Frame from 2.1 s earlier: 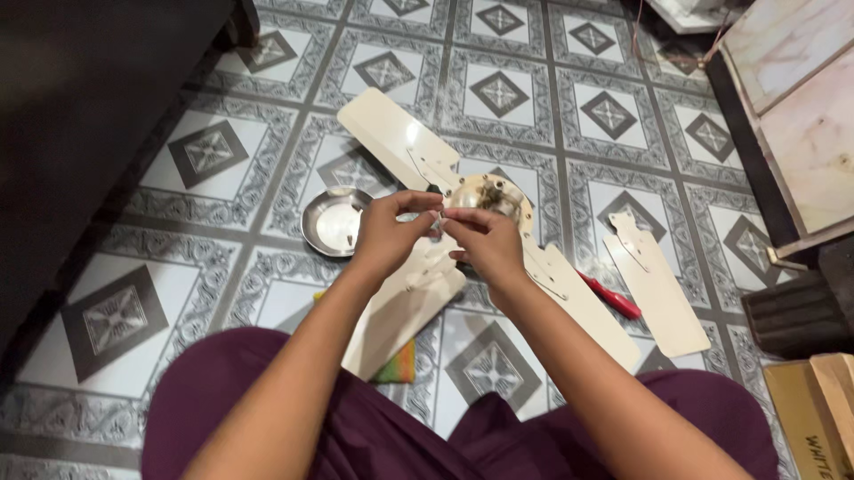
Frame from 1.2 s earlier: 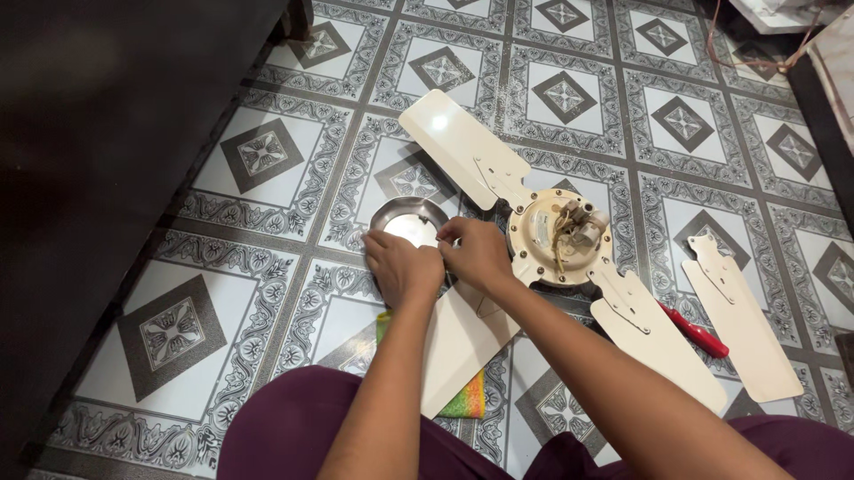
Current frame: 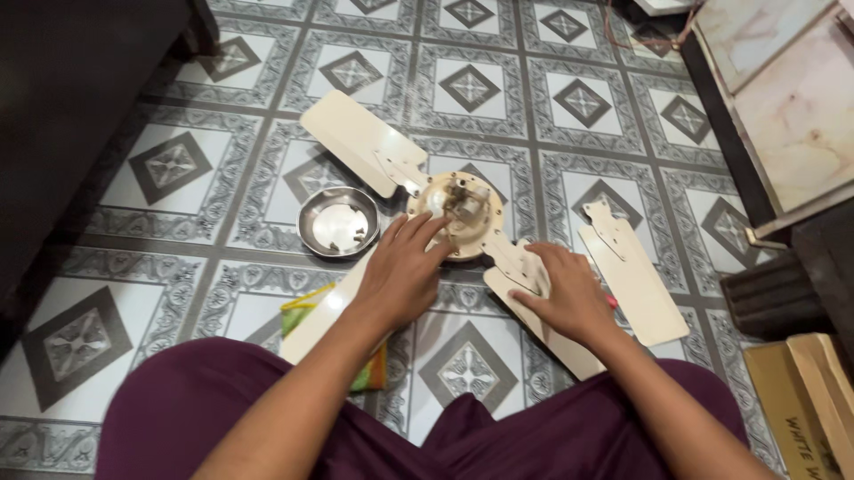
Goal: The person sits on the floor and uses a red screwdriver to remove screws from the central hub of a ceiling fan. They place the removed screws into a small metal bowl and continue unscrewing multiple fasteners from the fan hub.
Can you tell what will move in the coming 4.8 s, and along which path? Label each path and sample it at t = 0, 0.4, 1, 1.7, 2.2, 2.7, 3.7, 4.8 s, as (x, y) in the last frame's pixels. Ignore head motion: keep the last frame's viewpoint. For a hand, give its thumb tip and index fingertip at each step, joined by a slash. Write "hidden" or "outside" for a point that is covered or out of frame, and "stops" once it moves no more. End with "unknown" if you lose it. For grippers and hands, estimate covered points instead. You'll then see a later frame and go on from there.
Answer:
red screwdriver: (611, 301) (611, 301) (611, 301) (611, 301) (611, 301) (548, 296) (553, 293) (561, 278)
cream ceiling fan hub with attached blades: (456, 215) (456, 215) (456, 215) (456, 215) (456, 215) (456, 211) (453, 208) (442, 203)
cream fan blade: (547, 309) (558, 308) (649, 279) (661, 281) (648, 294) stops
left hand: (425, 268)/(453, 244) (434, 293)/(464, 274) (513, 286)/(538, 261) (529, 297)/(552, 275) (439, 302)/(452, 283) (407, 279)/(408, 261) (435, 313)/(409, 276) (431, 287)/(432, 256)
right hand: (514, 294)/(530, 246) (523, 297)/(550, 238) (672, 243)/(683, 230) (638, 241)/(640, 230) (559, 301)/(558, 270) (571, 308)/(562, 293) (578, 290)/(575, 292) (585, 280)/(583, 296)

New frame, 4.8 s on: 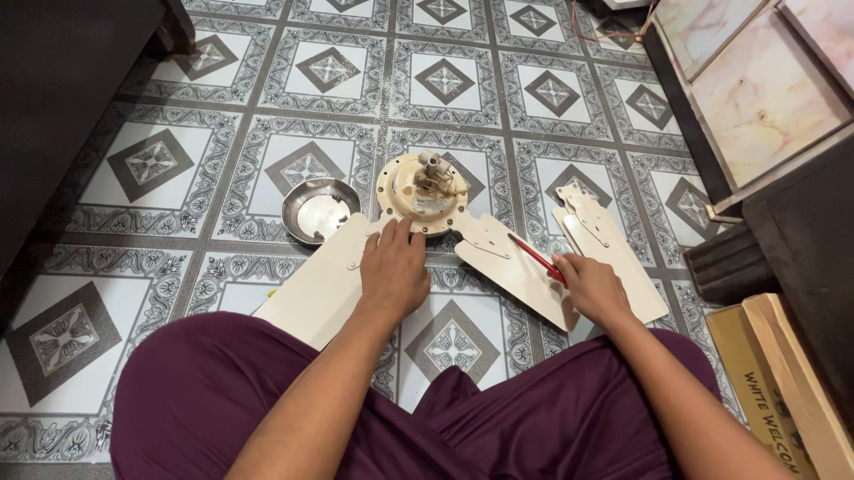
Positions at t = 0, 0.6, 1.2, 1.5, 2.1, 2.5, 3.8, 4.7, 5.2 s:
red screwdriver: (536, 257) (504, 228) (489, 216) (470, 218) (484, 218) (471, 216) (473, 214) (497, 218) (487, 215)
left hand: (417, 268)/(417, 239) (411, 280)/(410, 220) (403, 282)/(410, 223) (404, 280)/(411, 222) (410, 290)/(409, 222) (406, 284)/(411, 223) (402, 280)/(412, 218) stops
right hand: (558, 257)/(557, 273) (513, 239)/(505, 226) (495, 221)/(485, 212) (482, 208)/(470, 210) (483, 216)/(518, 220) (474, 205)/(487, 202) (484, 201)/(469, 202) (505, 228)/(519, 212) (496, 213)/(503, 200)

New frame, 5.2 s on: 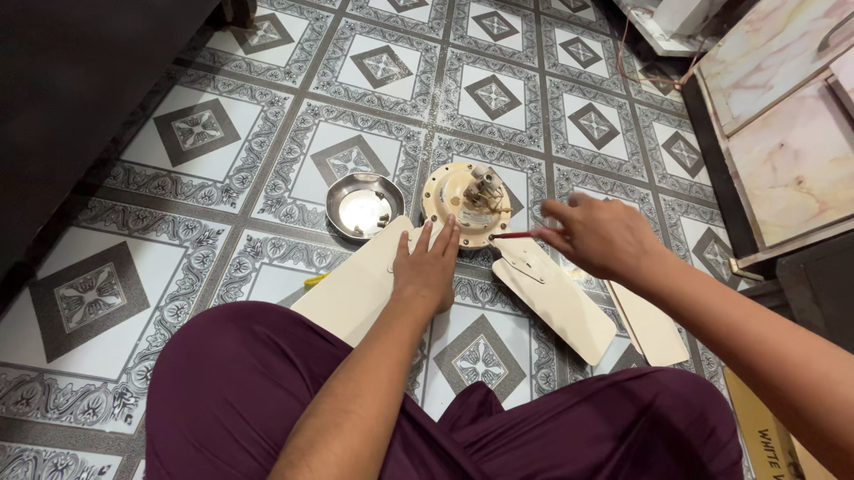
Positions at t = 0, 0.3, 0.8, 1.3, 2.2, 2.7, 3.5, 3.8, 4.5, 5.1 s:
red screwdriver: (527, 235) (531, 233) (545, 232) (543, 230) (548, 237) (549, 219) (548, 211) (539, 213) (541, 224) (529, 237)
right hand: (546, 235)/(553, 224) (549, 229)/(559, 230) (565, 228)/(558, 223) (568, 224)/(570, 218) (568, 236)/(567, 226) (571, 207)/(576, 202) (571, 200)/(578, 193) (570, 214)/(559, 200) (571, 225)/(562, 215) (547, 234)/(546, 232)

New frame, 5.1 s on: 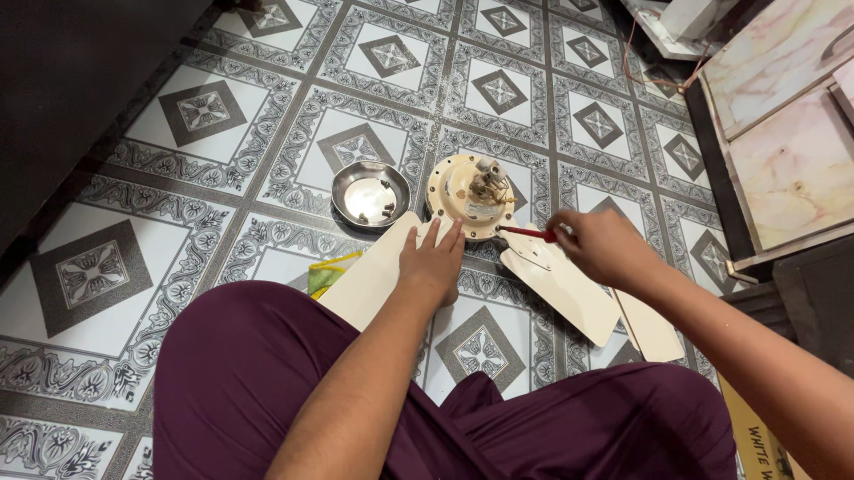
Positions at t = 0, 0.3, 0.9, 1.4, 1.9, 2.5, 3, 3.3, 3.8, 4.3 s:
left hand: (437, 278)/(461, 230) (438, 280)/(460, 230) (438, 280)/(462, 232) (438, 281)/(460, 233) (438, 280)/(461, 232) (438, 281)/(461, 233) (438, 279)/(460, 233) (439, 281)/(460, 238) (441, 281)/(458, 246) (443, 283)/(459, 251)
right hand: (554, 231)/(552, 230) (556, 239)/(540, 231) (562, 236)/(549, 229) (554, 238)/(543, 232) (547, 243)/(549, 236) (567, 221)/(554, 220) (551, 239)/(562, 233) (546, 232)/(554, 260) (550, 242)/(550, 237) (570, 235)/(543, 226)

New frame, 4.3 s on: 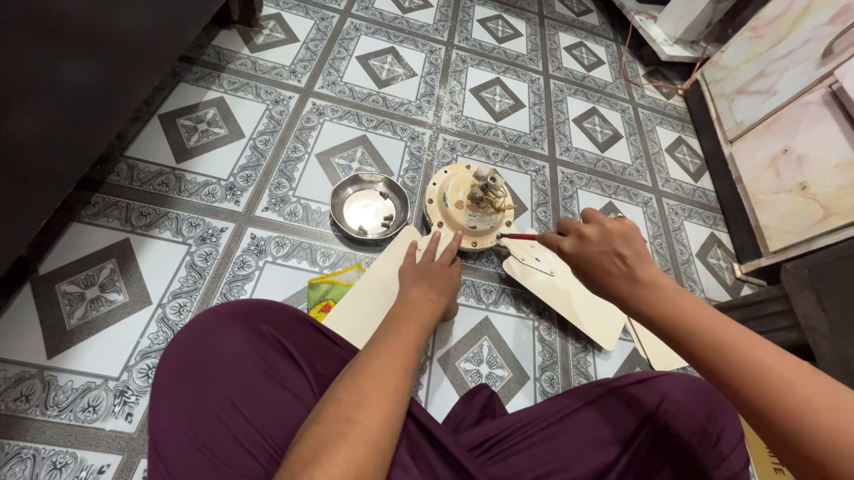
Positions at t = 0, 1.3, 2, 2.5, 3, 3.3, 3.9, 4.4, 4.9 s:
red screwdriver: (530, 237) (532, 242) (536, 240) (538, 242) (533, 243) (534, 244) (529, 263) (545, 240) (539, 240)
left hand: (442, 292)/(457, 258) (439, 292)/(462, 241) stops
right hand: (568, 240)/(541, 231) (536, 249)/(552, 250) (557, 245)/(549, 237) (553, 247)/(567, 252) (546, 252)/(557, 251) (547, 256)/(557, 250) (536, 277)/(540, 267) (557, 254)/(559, 242) (553, 254)/(552, 240)

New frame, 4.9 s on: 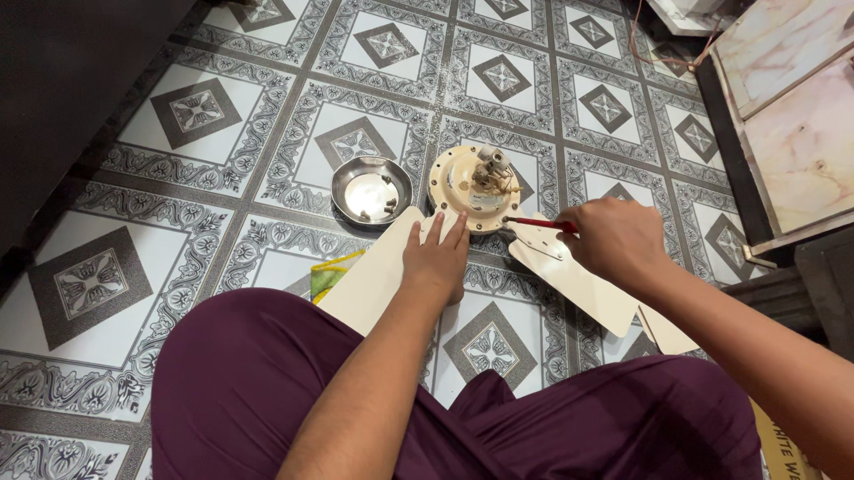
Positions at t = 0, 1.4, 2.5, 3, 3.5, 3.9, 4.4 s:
red screwdriver: (548, 224) (543, 227) (546, 227) (523, 218) (544, 223) stops
left hand: (442, 275)/(465, 226) (445, 275)/(467, 228) (445, 273)/(467, 227) (442, 273)/(465, 226) (440, 274)/(463, 226) (447, 273)/(466, 214) (450, 271)/(454, 209)
right hand: (563, 239)/(561, 224) (556, 222)/(572, 223) (563, 235)/(558, 229) (552, 211)/(541, 205) (556, 232)/(590, 245) (559, 234)/(570, 225) (570, 219)/(554, 211)

